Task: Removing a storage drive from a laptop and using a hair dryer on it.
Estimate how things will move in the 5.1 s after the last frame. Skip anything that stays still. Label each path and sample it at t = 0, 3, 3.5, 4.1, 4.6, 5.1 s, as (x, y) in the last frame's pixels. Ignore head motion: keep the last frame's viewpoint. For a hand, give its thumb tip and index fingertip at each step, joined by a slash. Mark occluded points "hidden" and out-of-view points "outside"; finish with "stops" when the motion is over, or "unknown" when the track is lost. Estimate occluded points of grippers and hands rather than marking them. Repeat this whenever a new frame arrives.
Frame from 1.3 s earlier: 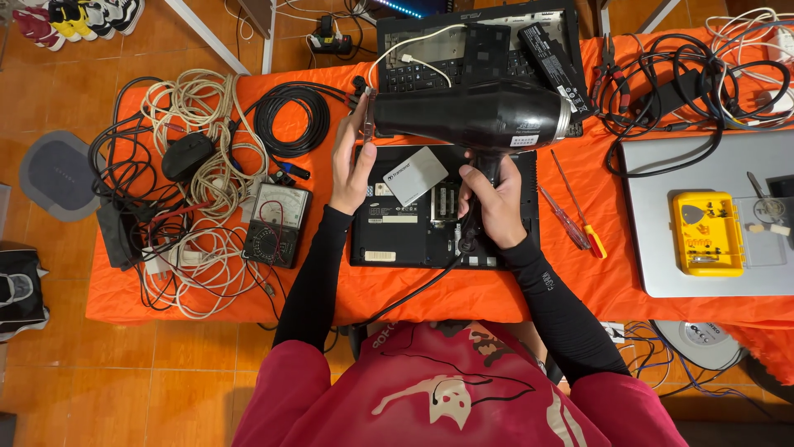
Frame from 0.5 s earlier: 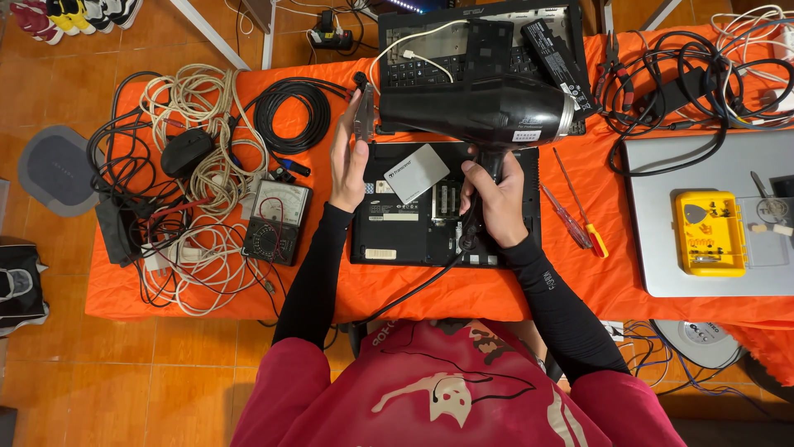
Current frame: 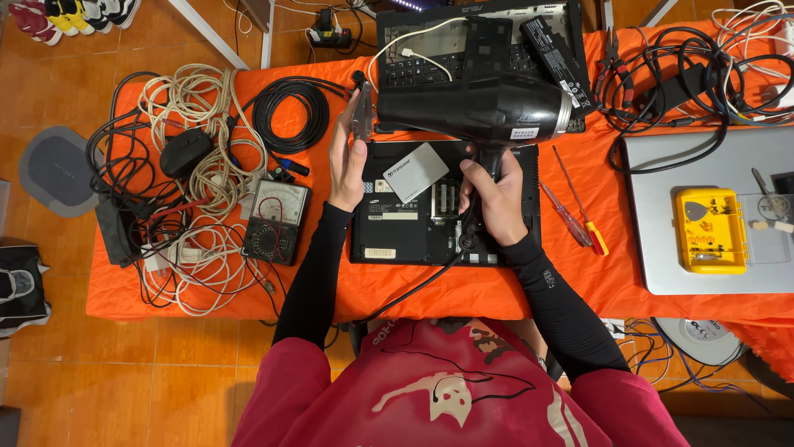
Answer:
dark drive in metal caddy: (362, 112) (360, 112) (355, 120) (346, 122) (345, 120) (336, 118)
left hand: (359, 143)/(356, 96) (371, 142)/(349, 94) (377, 141)/(336, 96) (374, 138)/(330, 103) (370, 137)/(322, 100) (367, 132)/(314, 107)

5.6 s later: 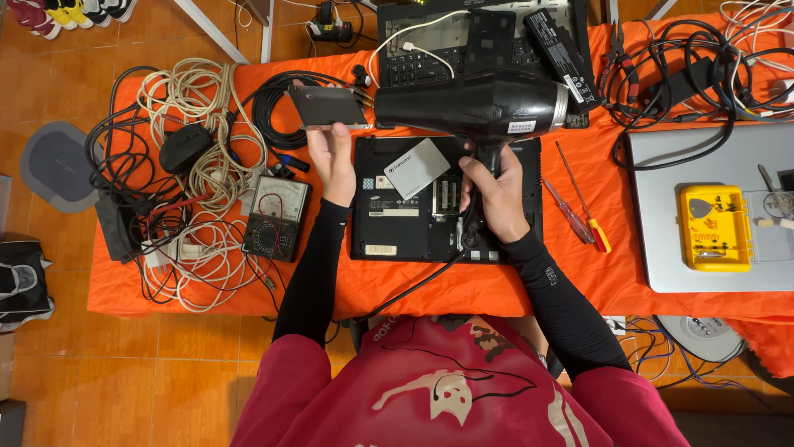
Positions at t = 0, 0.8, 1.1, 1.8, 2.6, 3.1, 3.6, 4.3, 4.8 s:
black hair dryer: (484, 104) (491, 101) (495, 102) (494, 102) (487, 106) (480, 107) (490, 102) (474, 115) (467, 118)
dark drive in metal caddy: (328, 106) (362, 99) (368, 100) (371, 102) (353, 116) (350, 109) (368, 116) (333, 102) (336, 111)
left hand: (341, 125)/(320, 94) (362, 129)/(354, 85) (371, 129)/(364, 86) (372, 133)/(365, 90) (344, 133)/(354, 105) (354, 132)/(360, 112) (348, 132)/(367, 128) (335, 120)/(334, 93) (330, 133)/(341, 105)

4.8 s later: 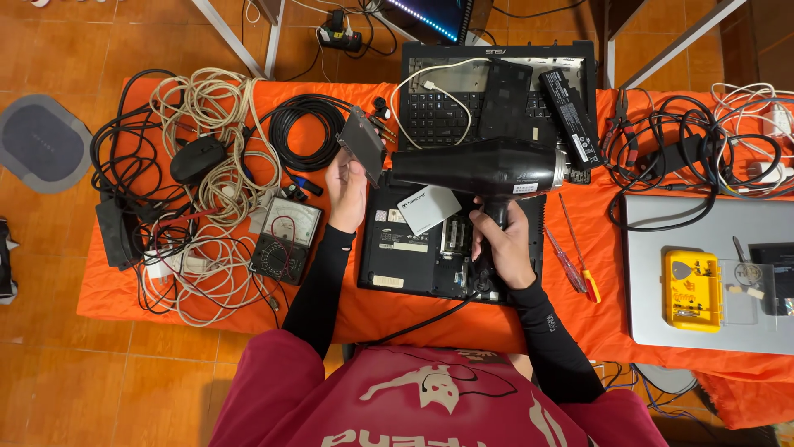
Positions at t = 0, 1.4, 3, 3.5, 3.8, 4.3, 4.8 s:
dark drive in metal caddy: (362, 144) (371, 144) (379, 147) (384, 150) stops
left hand: (356, 167)/(366, 137) (366, 166)/(375, 138) (380, 167)/(379, 135) (382, 172)/(388, 151) (382, 172)/(388, 150) (384, 174)/(389, 145) (384, 171)/(379, 128)

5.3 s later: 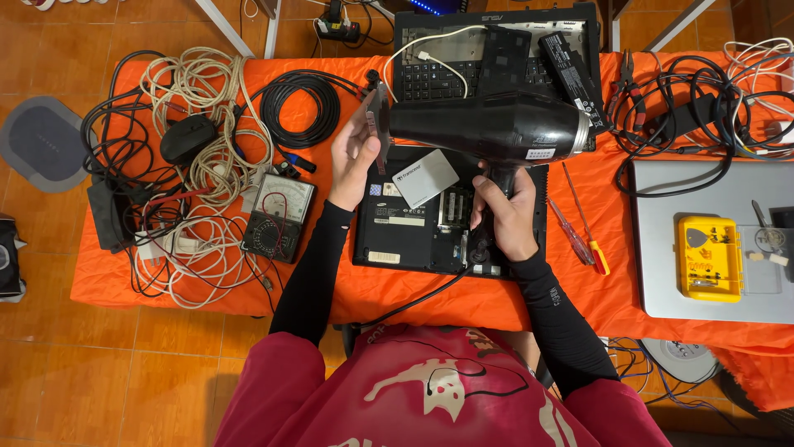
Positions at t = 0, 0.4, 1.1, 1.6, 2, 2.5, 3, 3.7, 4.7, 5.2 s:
black hair dryer: (502, 128) (503, 128) (503, 127) (510, 126) (506, 127) (488, 130) (491, 133) (497, 130) (498, 138) (650, 160)
dark drive in metal caddy: (381, 123) (383, 126) (385, 128) (393, 128) (390, 130) (341, 112) (340, 123) (350, 116) (336, 113) (442, 91)
left hand: (374, 142)/(372, 96) (377, 143)/(376, 101) (381, 146)/(386, 111) (387, 149)/(391, 112) (382, 150)/(385, 103) (349, 129)/(329, 92) (356, 115)/(352, 107) (364, 123)/(355, 96) (350, 135)/(348, 108) (393, 101)/(417, 91)
right hand: (480, 180)/(481, 168) (480, 180)/(481, 168) (481, 179)/(482, 167) (486, 177)/(488, 164) (483, 178)/(486, 165) (473, 182)/(475, 171) (474, 185)/(474, 172) (478, 184)/(477, 171) (483, 192)/(476, 173) (596, 211)/(598, 192)

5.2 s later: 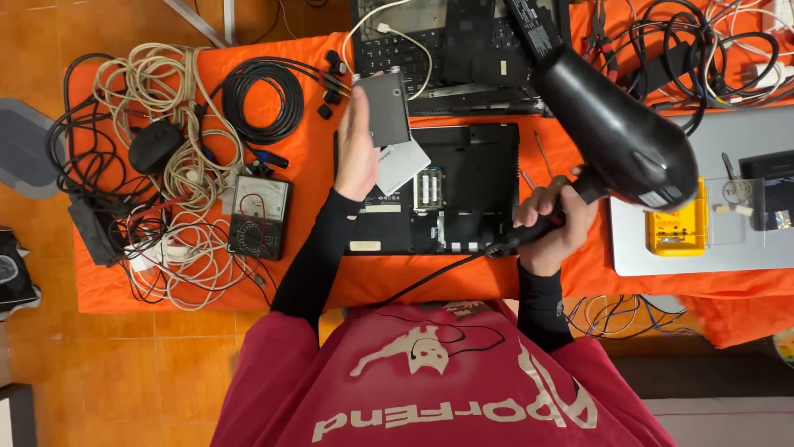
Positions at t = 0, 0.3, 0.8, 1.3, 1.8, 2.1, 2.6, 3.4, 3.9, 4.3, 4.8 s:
black hair dryer: (620, 134) (638, 153) (634, 148) (614, 155) (526, 91) (485, 85) (489, 98) (481, 99) stops
dark drive in metal caddy: (383, 109) (464, 76) (480, 69) stops
silver Transcend SSD: (401, 165) (401, 165) (401, 165) (409, 159) (330, 90) (328, 94) (321, 93) (323, 88) (317, 83) stops
left hand: (355, 92)/(380, 75) (449, 67)/(455, 50) (456, 123)/(443, 63) (410, 186)/(400, 136) (326, 105)/(325, 63) (319, 108)/(314, 67) (313, 111)/(310, 68) (313, 107)/(313, 65) (300, 102)/(309, 57) stops
right hand: (568, 190)/(571, 169) (595, 207)/(596, 186) (594, 204)/(597, 182) (576, 207)/(577, 187) (503, 155)/(504, 135) (468, 146)/(466, 128) (472, 158)/(467, 140) (465, 160)/(463, 142) stops

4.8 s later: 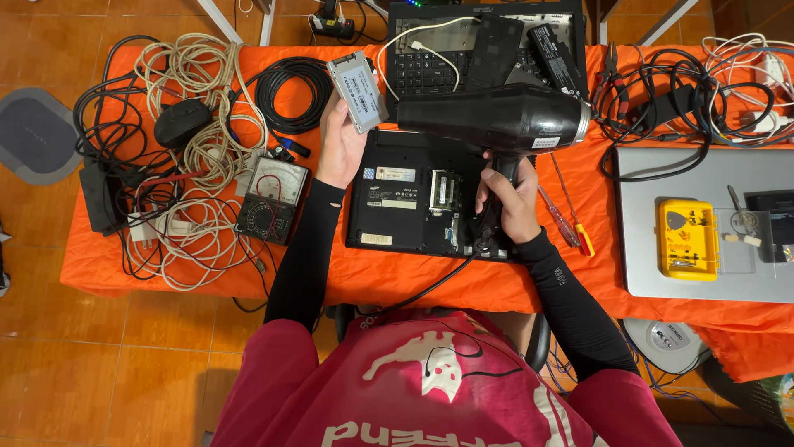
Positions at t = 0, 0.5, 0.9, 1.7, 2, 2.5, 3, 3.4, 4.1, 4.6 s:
silver Transcend SSD: (357, 92) (359, 93) (361, 96) (362, 100) (361, 102) (370, 109) (381, 121) stops
left hand: (341, 102)/(355, 68) (344, 104)/(357, 74) (349, 110)/(354, 76) (361, 113)/(336, 66) (360, 115)/(339, 69) (368, 120)/(350, 71) (377, 128)/(369, 83) (374, 129)/(371, 81) (380, 131)/(379, 84) (381, 132)/(385, 88)

